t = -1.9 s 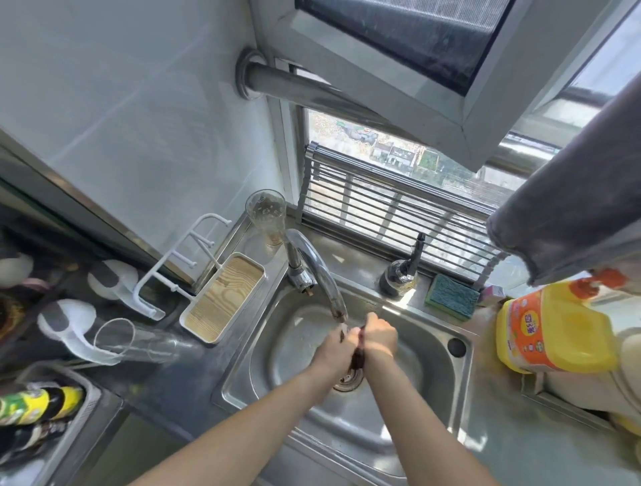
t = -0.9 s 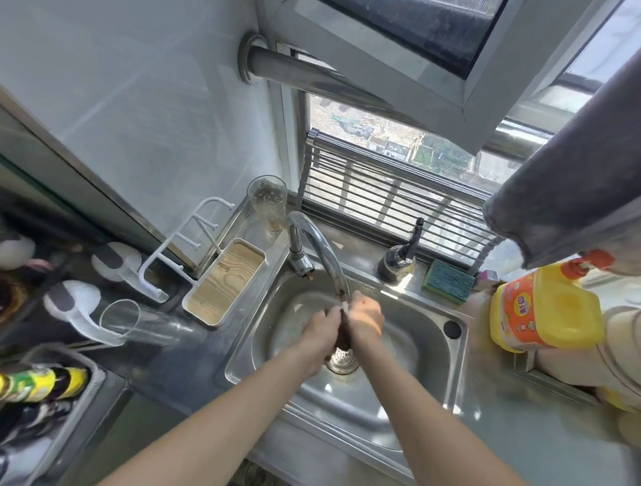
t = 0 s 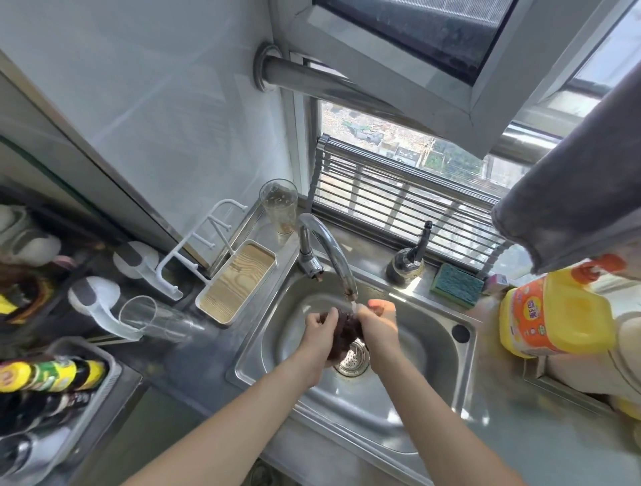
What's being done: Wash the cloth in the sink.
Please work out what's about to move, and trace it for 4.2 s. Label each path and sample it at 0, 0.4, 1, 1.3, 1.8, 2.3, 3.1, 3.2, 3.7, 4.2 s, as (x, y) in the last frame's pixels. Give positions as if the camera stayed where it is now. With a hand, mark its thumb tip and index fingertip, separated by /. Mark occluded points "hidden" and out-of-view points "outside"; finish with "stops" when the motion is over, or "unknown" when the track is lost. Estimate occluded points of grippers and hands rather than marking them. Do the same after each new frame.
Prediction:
brown cloth: (345, 335) (355, 334) (360, 336) (345, 342) (346, 331) (350, 351) (347, 334) (347, 344) stops
left hand: (335, 308)/(334, 317) (355, 300)/(363, 315) (350, 304)/(358, 322) (347, 306)/(355, 323) (342, 304)/(343, 314) (353, 306)/(356, 321) (332, 308)/(351, 310) (334, 309)/(362, 318) (353, 324)/(347, 324) (346, 307)/(351, 324)
right hand: (352, 306)/(363, 307) (365, 293)/(358, 312) (379, 291)/(366, 310) (360, 305)/(349, 315) (368, 331)/(357, 329) (356, 311)/(348, 329) (358, 323)/(346, 326) (351, 309)/(347, 323) (368, 325)/(352, 322) (358, 307)/(343, 319)

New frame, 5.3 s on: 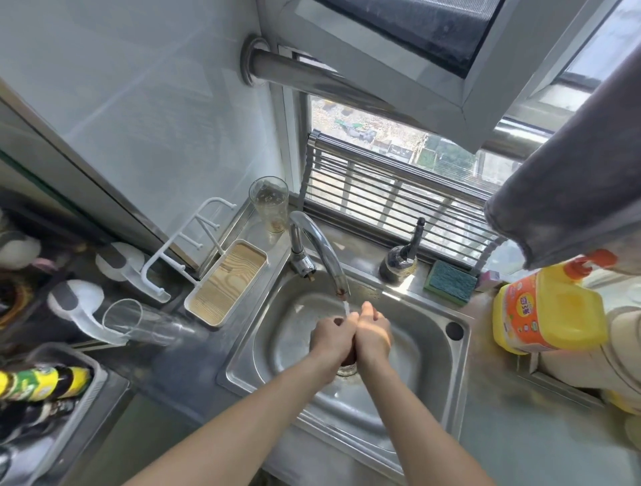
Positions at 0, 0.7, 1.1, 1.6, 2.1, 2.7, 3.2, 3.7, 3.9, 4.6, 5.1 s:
brown cloth: (350, 352) (352, 328) (331, 361) (345, 345) (338, 330) (335, 348) (348, 334) (329, 349) (349, 345) (345, 345) (348, 331)
left hand: (355, 314)/(355, 337) (344, 324)/(344, 311) (342, 312)/(348, 328) (350, 312)/(357, 328) (331, 328)/(343, 330) (341, 304)/(349, 319) (340, 324)/(337, 320) (343, 307)/(347, 322) (353, 315)/(358, 334) (326, 299)/(359, 314) (326, 291)/(340, 301)
right hand: (365, 304)/(353, 317) (358, 320)/(348, 320) (345, 322)/(339, 340) (362, 303)/(350, 319) (337, 321)/(352, 309) (341, 303)/(335, 326) (372, 307)/(366, 325) (345, 310)/(335, 323) (364, 304)/(356, 316) (340, 316)/(345, 312) (353, 302)/(349, 311)

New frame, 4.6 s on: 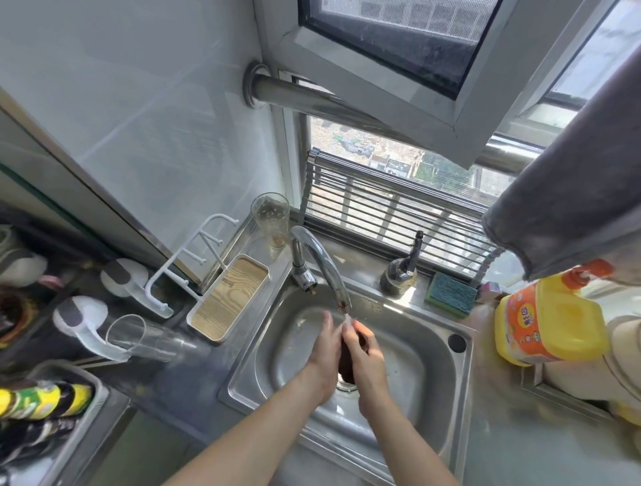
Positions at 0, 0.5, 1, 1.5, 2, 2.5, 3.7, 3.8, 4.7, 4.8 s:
brown cloth: (348, 359) (350, 344) (346, 337) (349, 344) (332, 362) (341, 345) (344, 365) (348, 361) (351, 354) (338, 358)
left hand: (328, 313)/(360, 327) (327, 304)/(341, 314) (340, 321)/(343, 322) (345, 323)/(342, 326) (346, 322)/(352, 336) (334, 326)/(334, 326) (341, 331)/(350, 346) (344, 331)/(346, 341) (344, 335)/(349, 339) (341, 328)/(350, 344)
right hand: (342, 329)/(346, 325) (355, 315)/(351, 324) (340, 335)/(366, 318) (363, 323)/(362, 331) (358, 323)/(345, 333) (358, 349)/(349, 335) (353, 342)/(343, 344) (363, 334)/(360, 338) (362, 323)/(360, 336) (345, 332)/(347, 340)

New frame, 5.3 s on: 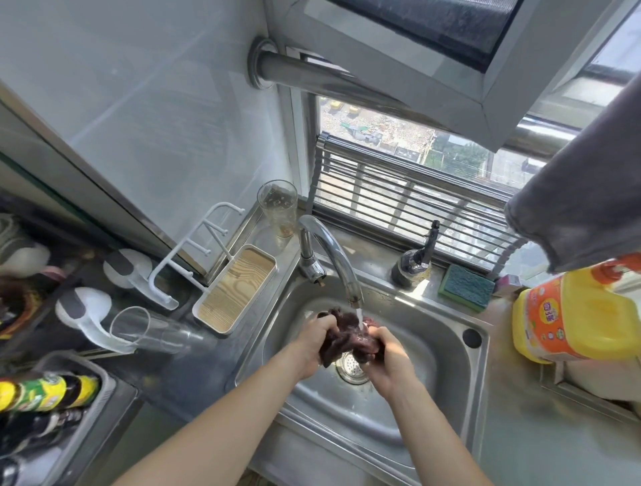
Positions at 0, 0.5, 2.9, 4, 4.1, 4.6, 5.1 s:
brown cloth: (350, 339) (347, 341) (356, 336) (352, 343) (350, 347) (351, 360) (350, 388)
left hand: (340, 330)/(343, 329) (348, 328)/(342, 325) (323, 276)/(337, 288) (352, 365)/(348, 333) (355, 373)/(354, 330) (341, 365)/(339, 356) (340, 362)/(340, 365)
right hand: (362, 335)/(362, 333) (371, 330)/(368, 334) (354, 319)/(360, 310) (359, 357)/(357, 339) (355, 358)/(356, 343) (378, 364)/(364, 350) (332, 402)/(331, 406)

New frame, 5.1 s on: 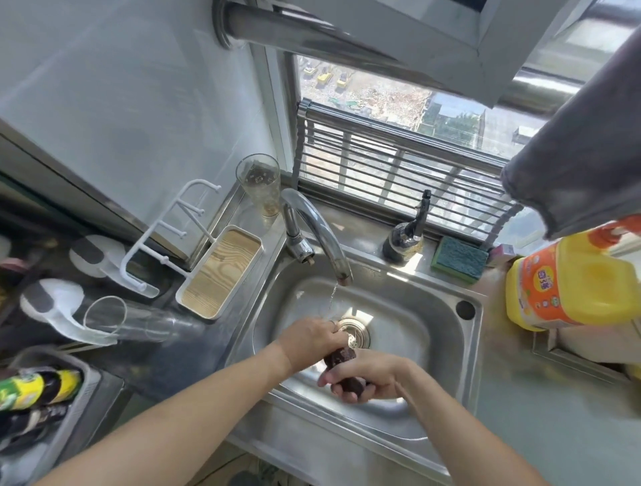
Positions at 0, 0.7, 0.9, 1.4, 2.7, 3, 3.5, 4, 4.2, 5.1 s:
brown cloth: (344, 367) (367, 384) (366, 383) (389, 389) (373, 368) (395, 377) (364, 362) (377, 365) (376, 367) (359, 338)
left hand: (332, 341)/(332, 344) (379, 411)/(366, 404) (386, 368)/(363, 388) (375, 354)/(383, 355) (366, 373)/(357, 363) (382, 339)/(382, 342) (349, 358)/(345, 354) (385, 393)/(375, 386) (383, 392)/(373, 387) (332, 357)/(316, 339)
right hand: (325, 383)/(324, 385) (376, 383)/(378, 380) (370, 372)/(374, 368) (366, 386)/(346, 392) (362, 389)/(378, 372) (381, 360)/(355, 372) (364, 380)/(372, 381) (395, 362)/(398, 362) (382, 359)/(386, 359) (372, 334)/(374, 336)

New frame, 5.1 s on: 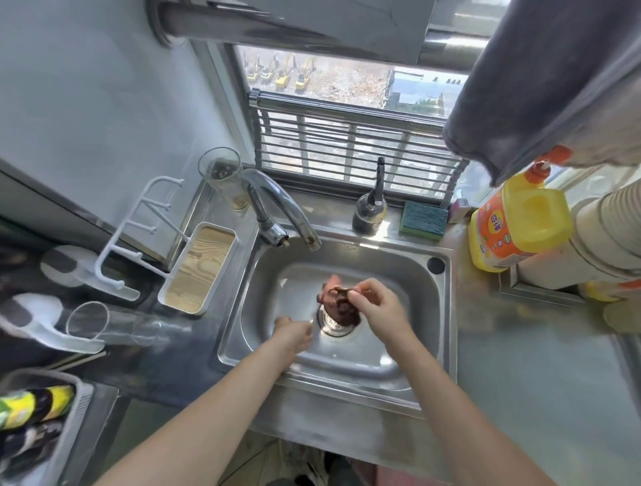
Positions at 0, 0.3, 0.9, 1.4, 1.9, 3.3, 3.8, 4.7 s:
brown cloth: (340, 304) (351, 304) (369, 293) (360, 310) (372, 316) (348, 295) (344, 302) (357, 310)
left hand: (319, 328)/(303, 317) (301, 311)/(311, 303) (351, 310)/(352, 307) (327, 301)/(325, 295) (324, 337)/(330, 331) (271, 272)/(284, 265) (278, 303)/(286, 295) (333, 290)/(329, 303)
right hand: (351, 297)/(352, 298) (353, 280)/(357, 282) (375, 270)/(375, 271) (371, 276)/(372, 303) (361, 281)/(356, 305) (415, 272)/(401, 273) (398, 295)/(400, 302) (384, 282)/(382, 283)

